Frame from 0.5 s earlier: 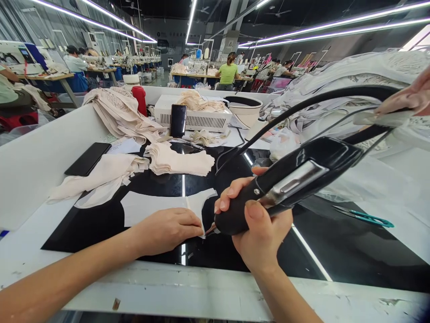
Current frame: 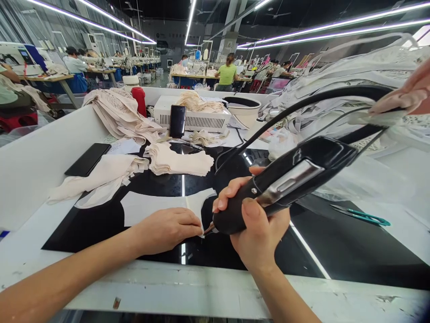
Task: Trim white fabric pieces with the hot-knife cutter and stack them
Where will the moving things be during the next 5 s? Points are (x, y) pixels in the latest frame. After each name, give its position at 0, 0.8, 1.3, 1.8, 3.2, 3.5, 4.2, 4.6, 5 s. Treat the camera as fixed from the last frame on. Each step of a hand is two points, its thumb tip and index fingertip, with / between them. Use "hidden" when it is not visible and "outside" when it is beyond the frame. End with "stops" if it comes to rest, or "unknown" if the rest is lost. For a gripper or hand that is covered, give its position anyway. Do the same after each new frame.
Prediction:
black hot-knife cutter: (284, 184) (316, 186) (310, 179) (304, 180) (307, 181) (301, 181) (311, 184) (292, 171) (284, 172)
white fabric piece: (168, 204) (169, 217) (164, 219) (160, 217) stops
left hand: (193, 229)/(203, 235) (178, 235)/(197, 255) (202, 224)/(214, 233) (216, 226)/(220, 227) (206, 222)/(220, 222) (204, 222)/(218, 222) (198, 226)/(210, 229) (201, 227)/(212, 228) (203, 227)/(212, 228)
right hand: (238, 192)/(250, 172) (265, 193)/(273, 173) (267, 178)/(277, 178) (260, 179)/(273, 179) (267, 181)/(277, 178) (260, 181)/(272, 180) (266, 185)/(283, 171) (256, 172)/(270, 161) (247, 173)/(264, 162)

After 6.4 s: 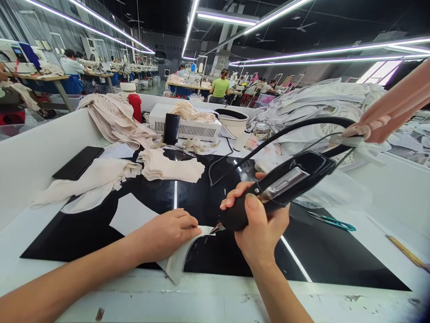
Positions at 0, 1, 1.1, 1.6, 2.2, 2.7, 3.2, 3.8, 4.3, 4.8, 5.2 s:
black hot-knife cutter: (277, 190) (284, 208) (284, 210) (281, 212) (265, 192) (253, 187) (240, 180) (242, 185) (236, 178) (257, 177) (281, 201)
white fabric piece: (149, 221) (151, 218) (151, 218) (151, 218) (155, 223) (154, 222) (154, 220) (154, 220) (154, 219) (166, 227) (171, 234)
left hand: (188, 231)/(200, 233) (166, 238)/(180, 244) (165, 237)/(177, 245) (185, 262)/(191, 239) (195, 295)/(195, 247) (192, 300)/(195, 248) (190, 301)/(195, 249) (184, 285)/(188, 245) (184, 290)/(188, 246) (148, 236)/(169, 232) (163, 243)/(165, 250)
right hand: (241, 188)/(255, 178) (237, 207)/(258, 193) (234, 209)/(256, 195) (235, 213)/(253, 197) (231, 192)/(245, 179) (218, 189)/(233, 183) (209, 184)/(222, 179) (207, 187)/(222, 183) (202, 182)/(217, 179) (220, 178)/(234, 172) (240, 205)/(249, 185)

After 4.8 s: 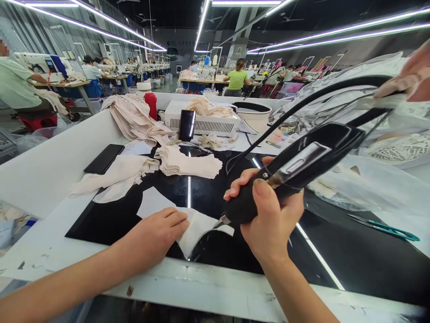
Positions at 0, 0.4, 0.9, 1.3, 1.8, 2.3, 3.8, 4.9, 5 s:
black hot-knife cutter: (290, 172) (322, 198) (307, 199) (311, 198) (312, 200) (294, 185) (281, 184) (254, 169) (254, 169)
white fabric piece: (185, 223) (190, 229) (182, 224) (183, 220) (182, 220) (182, 220) (191, 231) (188, 233) (188, 233)
left hand: (168, 229)/(188, 227) (182, 237)/(184, 244) (205, 246)/(208, 257) (207, 245)/(213, 247) (205, 248)/(213, 247) (199, 247)/(212, 244) (193, 246)/(200, 234) (196, 250)/(203, 235) (197, 250)/(202, 234)
right hand: (247, 173)/(261, 167) (271, 201)/(280, 182) (262, 202)/(272, 184) (262, 203)/(273, 186) (262, 205)/(271, 185) (253, 188)/(261, 181) (240, 188)/(253, 176) (224, 173)/(236, 169) (223, 173)/(236, 167)

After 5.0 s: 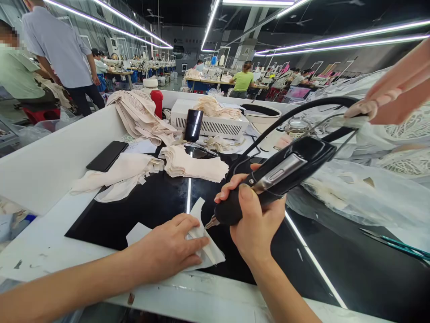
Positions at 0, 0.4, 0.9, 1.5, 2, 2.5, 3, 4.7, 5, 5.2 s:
black hot-knife cutter: (273, 178) (277, 182) (277, 181) (255, 168) (246, 161) (251, 161) (327, 169) (422, 182) stops
white fabric piece: (191, 238) (183, 250) (183, 249) (183, 251) (184, 251) (182, 249) (175, 238) (210, 246) (203, 240) (202, 234)
left hand: (201, 257)/(206, 240) (197, 223)/(202, 227) (190, 225)/(197, 229) (188, 228)/(197, 232) (187, 228)/(197, 230) (188, 224)/(202, 220) (188, 204)/(191, 210) (231, 207)/(198, 218) (212, 192)/(185, 206) (204, 185)/(182, 202)
right hand: (238, 180)/(250, 174) (239, 183)/(254, 170) (241, 186)/(254, 174) (233, 174)/(249, 165) (226, 169)/(242, 161) (229, 164)/(241, 163) (267, 184)/(292, 168) unknown

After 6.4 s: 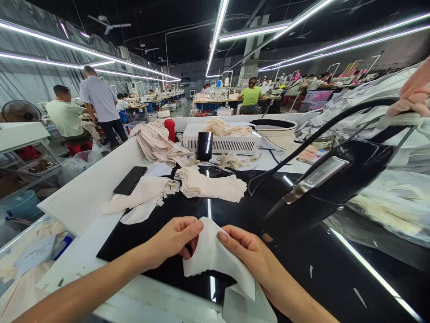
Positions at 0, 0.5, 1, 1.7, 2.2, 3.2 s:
white fabric piece: (215, 253) (212, 256) (212, 258) (210, 189) (210, 184) (213, 184)
left hand: (210, 221)/(199, 240) (207, 228)/(193, 238) (205, 238)/(191, 241) (192, 180)/(184, 182) (187, 181)/(192, 184) (193, 177)/(196, 171)
right hand: (216, 230)/(216, 249) (213, 230)/(214, 246) (211, 230)/(212, 245) (222, 185)/(215, 185) (228, 189)/(217, 188) (226, 196)/(214, 192)

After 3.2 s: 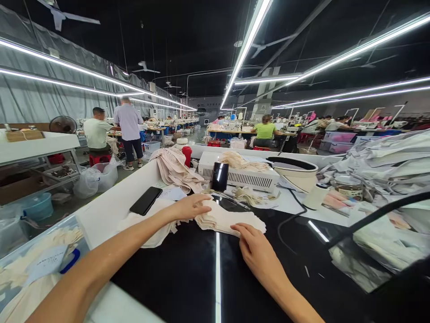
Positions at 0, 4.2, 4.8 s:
left hand: (207, 208)/(210, 201) (217, 259)/(203, 264) (220, 263)/(205, 269)

